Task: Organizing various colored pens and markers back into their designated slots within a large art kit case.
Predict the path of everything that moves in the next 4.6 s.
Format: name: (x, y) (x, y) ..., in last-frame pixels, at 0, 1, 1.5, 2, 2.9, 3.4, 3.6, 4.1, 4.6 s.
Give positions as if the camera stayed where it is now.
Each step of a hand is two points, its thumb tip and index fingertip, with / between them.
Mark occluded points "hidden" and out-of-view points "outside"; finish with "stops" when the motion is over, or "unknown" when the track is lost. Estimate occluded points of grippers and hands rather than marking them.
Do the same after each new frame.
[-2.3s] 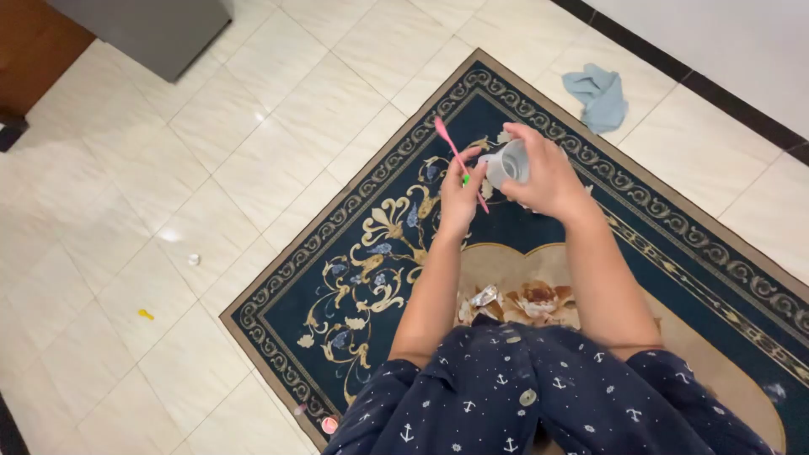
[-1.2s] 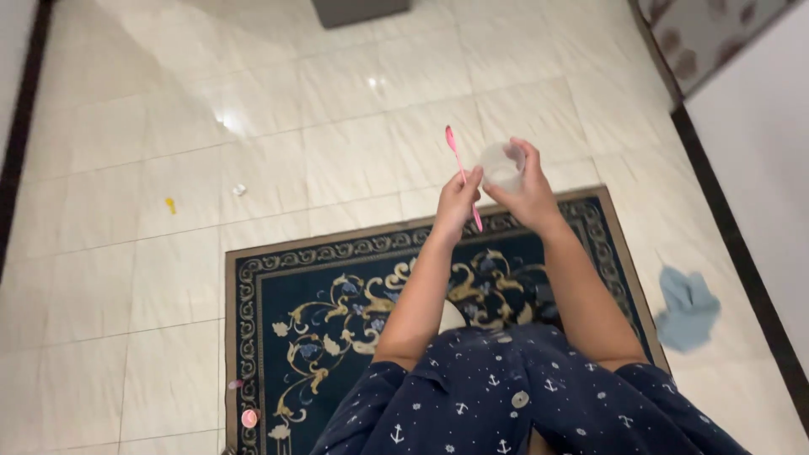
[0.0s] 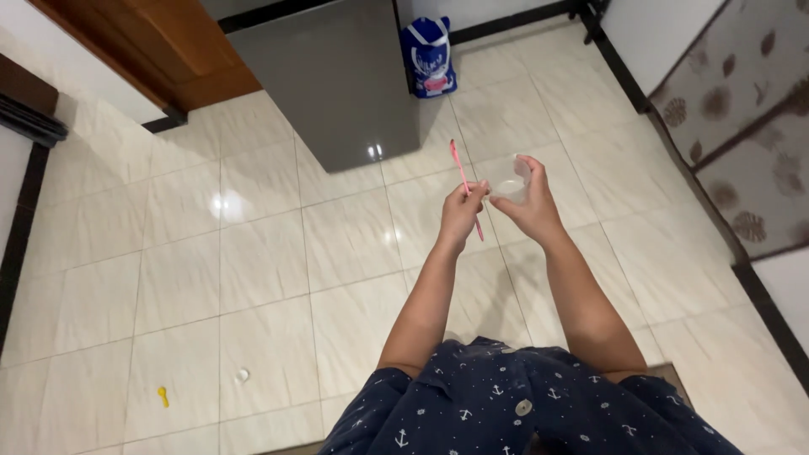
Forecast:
clear plastic cup: (508, 182) outside outside outside stops
long pink stirring spoon: (465, 185) outside outside outside outside outside outside outside outside
left hand: (485, 183)/(487, 193) outside outside outside outside outside outside outside outside
right hand: (492, 198)/(522, 156) outside outside outside outside outside outside outside outside

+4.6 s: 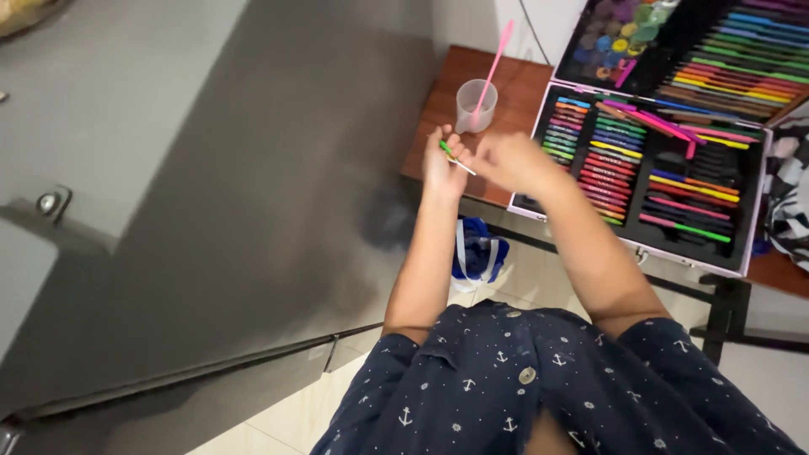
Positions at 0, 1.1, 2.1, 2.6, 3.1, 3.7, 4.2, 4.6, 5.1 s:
heart-shaped pick: (459, 163) (488, 132) (474, 148) stops
green marker cap: (445, 148) (454, 145) (454, 131) (634, 179) (656, 165) (641, 158) (629, 152) (619, 148) (619, 160)
green marker: (699, 233) (699, 233) (699, 233) hidden hidden hidden (710, 181) (687, 173) (640, 192)
light pink marker cap: hidden hidden hidden hidden hidden (721, 171) (651, 134) (639, 138) (636, 130)
left hand: (438, 128)/(448, 131) (459, 149)/(451, 132) (460, 134)/(447, 118) (638, 171)/(645, 159) (658, 165)/(666, 165) (719, 156)/(726, 164) (641, 122)/(647, 122) (628, 126)/(636, 134) (621, 125)/(633, 127)
right hand: (469, 164)/(484, 163) (487, 146)/(497, 143) (504, 146)/(516, 151) (694, 215)/(697, 218) (687, 224)/(698, 220) (727, 187)/(721, 179) (720, 194)/(721, 193) (692, 183)/(692, 181) (642, 192)/(643, 188)

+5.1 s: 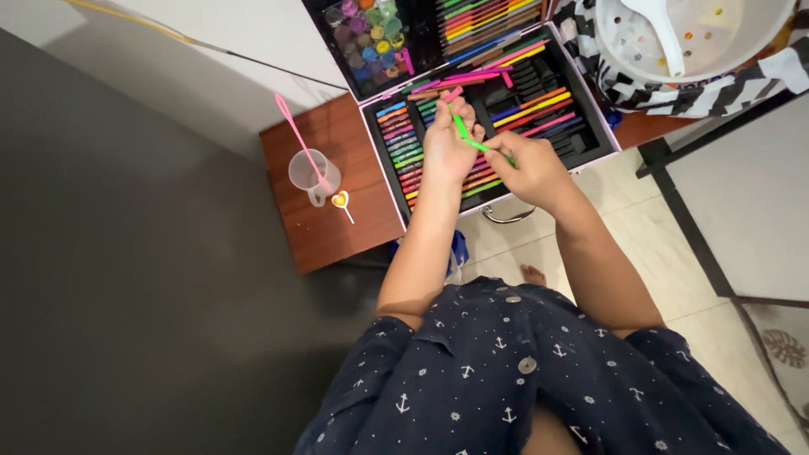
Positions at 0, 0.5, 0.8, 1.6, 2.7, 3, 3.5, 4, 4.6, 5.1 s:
green marker cap: (460, 126) (491, 106) (501, 100) (522, 101) hidden hidden hidden hidden hidden hidden
green marker: (489, 150) (530, 129) (547, 113) (523, 108) (566, 137) (541, 147) stops
light pink marker cap: (453, 95) (478, 78) (484, 81) (504, 83) (451, 79) (458, 84) (452, 87) (489, 98) (484, 105) (507, 106)
light pink marker: (546, 125) (546, 125) (546, 125) (546, 125) (546, 125) (546, 125) (546, 125) (534, 119) (553, 94) (567, 100)
left hand: (438, 99)/(448, 94) (466, 88)/(474, 77) (476, 92)/(475, 83) (494, 96)/(495, 89) (436, 84)/(444, 84) (443, 87)/(450, 91) (436, 90)/(442, 90) (471, 99)/(478, 98) (468, 105)/(478, 102) (486, 105)/(498, 102)
right hand: (489, 154)/(488, 148) (538, 133)/(535, 124) (564, 117)/(561, 109) (545, 108)/(541, 93) (514, 150)/(535, 133) (514, 137)/(530, 128) (545, 134)/(548, 114) (538, 139)/(552, 111) (553, 104)/(554, 97) (572, 107)/(568, 100)

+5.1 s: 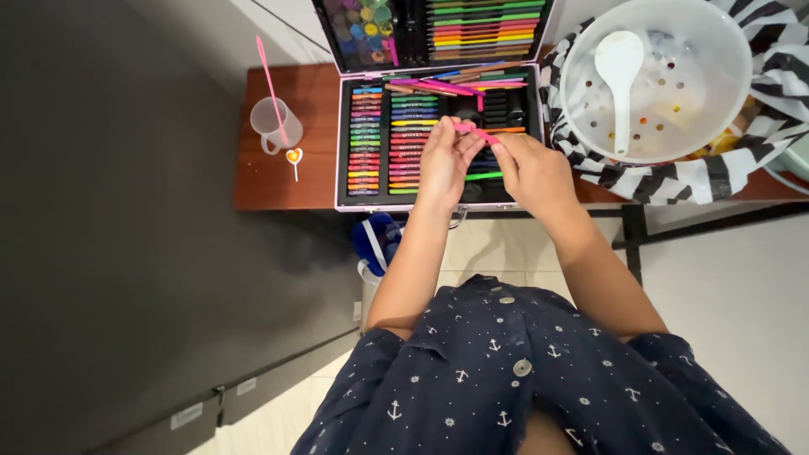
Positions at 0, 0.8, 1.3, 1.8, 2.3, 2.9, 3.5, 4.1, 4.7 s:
light pink marker cap: (463, 128) (500, 151) hidden hidden hidden hidden hidden hidden hidden
light pink marker: (489, 138) (525, 163) (524, 153) (528, 131) (484, 146) (477, 156) stops
magenta marker: (444, 86) (444, 86) (444, 86) (444, 86) (444, 86) (444, 86) (447, 85) (453, 88) (453, 68)
magenta marker cap: (393, 52) (393, 52) (393, 52) (393, 52) (393, 52) (393, 52) (393, 52) (393, 52) (423, 54)
hot pink marker: hidden hidden hidden (388, 66) (451, 81) (406, 40) (407, 129) stops
left hand: (444, 120)/(456, 122) (506, 151)/(511, 153) (527, 166)/(528, 154) (448, 101)/(440, 58) (445, 91)/(446, 76) (417, 61)/(418, 50) (416, 100)/(408, 84) (400, 55)/(387, 58) (412, 56)/(424, 41)
right hand: (496, 146)/(497, 139) (525, 161)/(519, 172) (529, 154)/(503, 163) (564, 115)/(540, 123) (443, 166)/(463, 159) (491, 113)/(497, 120) (462, 105)/(470, 95) (461, 115)/(475, 116) (474, 94)/(473, 78)

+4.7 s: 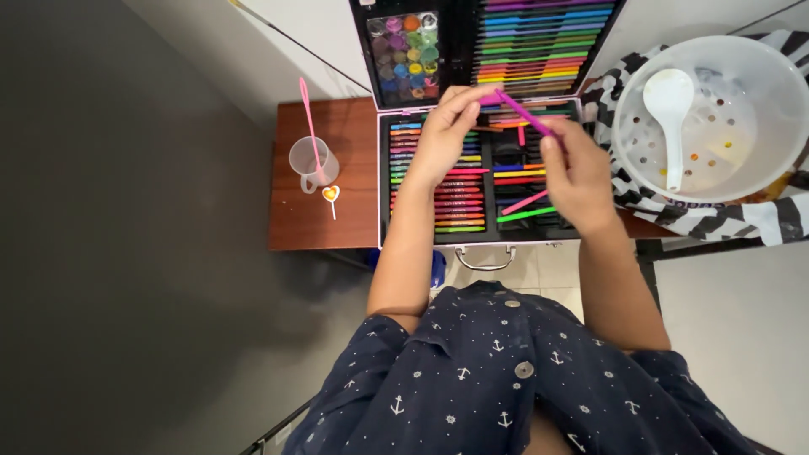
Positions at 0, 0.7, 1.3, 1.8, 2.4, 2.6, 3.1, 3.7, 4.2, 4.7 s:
light pink marker: (526, 202) (526, 202) (526, 202) (526, 202) (526, 202) (526, 202) (526, 202) (526, 202) (550, 202) (541, 203)
magenta marker: (527, 115) (517, 139) (475, 164) (531, 207) (538, 223) (549, 222) (554, 223) (529, 227) stops
magenta marker cap: (489, 99) (485, 126) hidden hidden hidden hidden hidden hidden hidden hidden
left hand: (476, 100)/(489, 85) (477, 118)/(490, 121) (468, 120)/(461, 133) (447, 128)/(451, 115) (518, 224)/(528, 219) (518, 228)/(533, 224) (530, 225)/(535, 221) (505, 195)/(506, 187) (525, 212)/(524, 203) (522, 208)/(519, 204)
right hand: (547, 141)/(546, 124) (552, 158)/(549, 149) (485, 177)/(478, 186) (555, 207)/(550, 206) (546, 227)/(544, 215) (549, 233)/(547, 218) (530, 254)/(546, 222) (542, 261)/(562, 221) (564, 217)/(560, 207) (561, 213)/(561, 208)

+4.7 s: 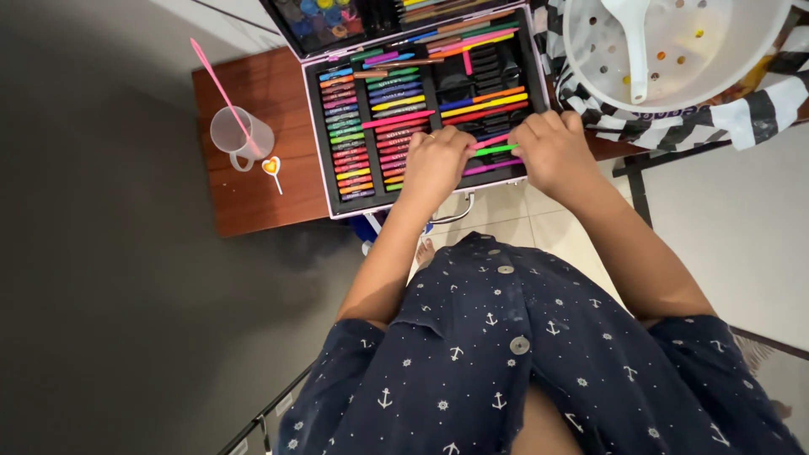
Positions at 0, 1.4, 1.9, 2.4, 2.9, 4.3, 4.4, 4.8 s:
hot pink marker: (398, 119) (398, 119) (398, 119) (396, 115) (412, 107) (391, 92) stops
left hand: (474, 150)/(471, 146) (467, 145)/(466, 141) (472, 150)/(472, 151) (425, 129)/(432, 118) (401, 112)/(397, 107) (381, 101)/(380, 95) stops
right hand: (516, 149)/(515, 143) (511, 163)/(516, 141) (508, 164)/(511, 145) (504, 164)/(511, 145) (505, 141)/(513, 137) (454, 76)/(464, 59) (453, 78)/(467, 53) (453, 72)/(469, 65)

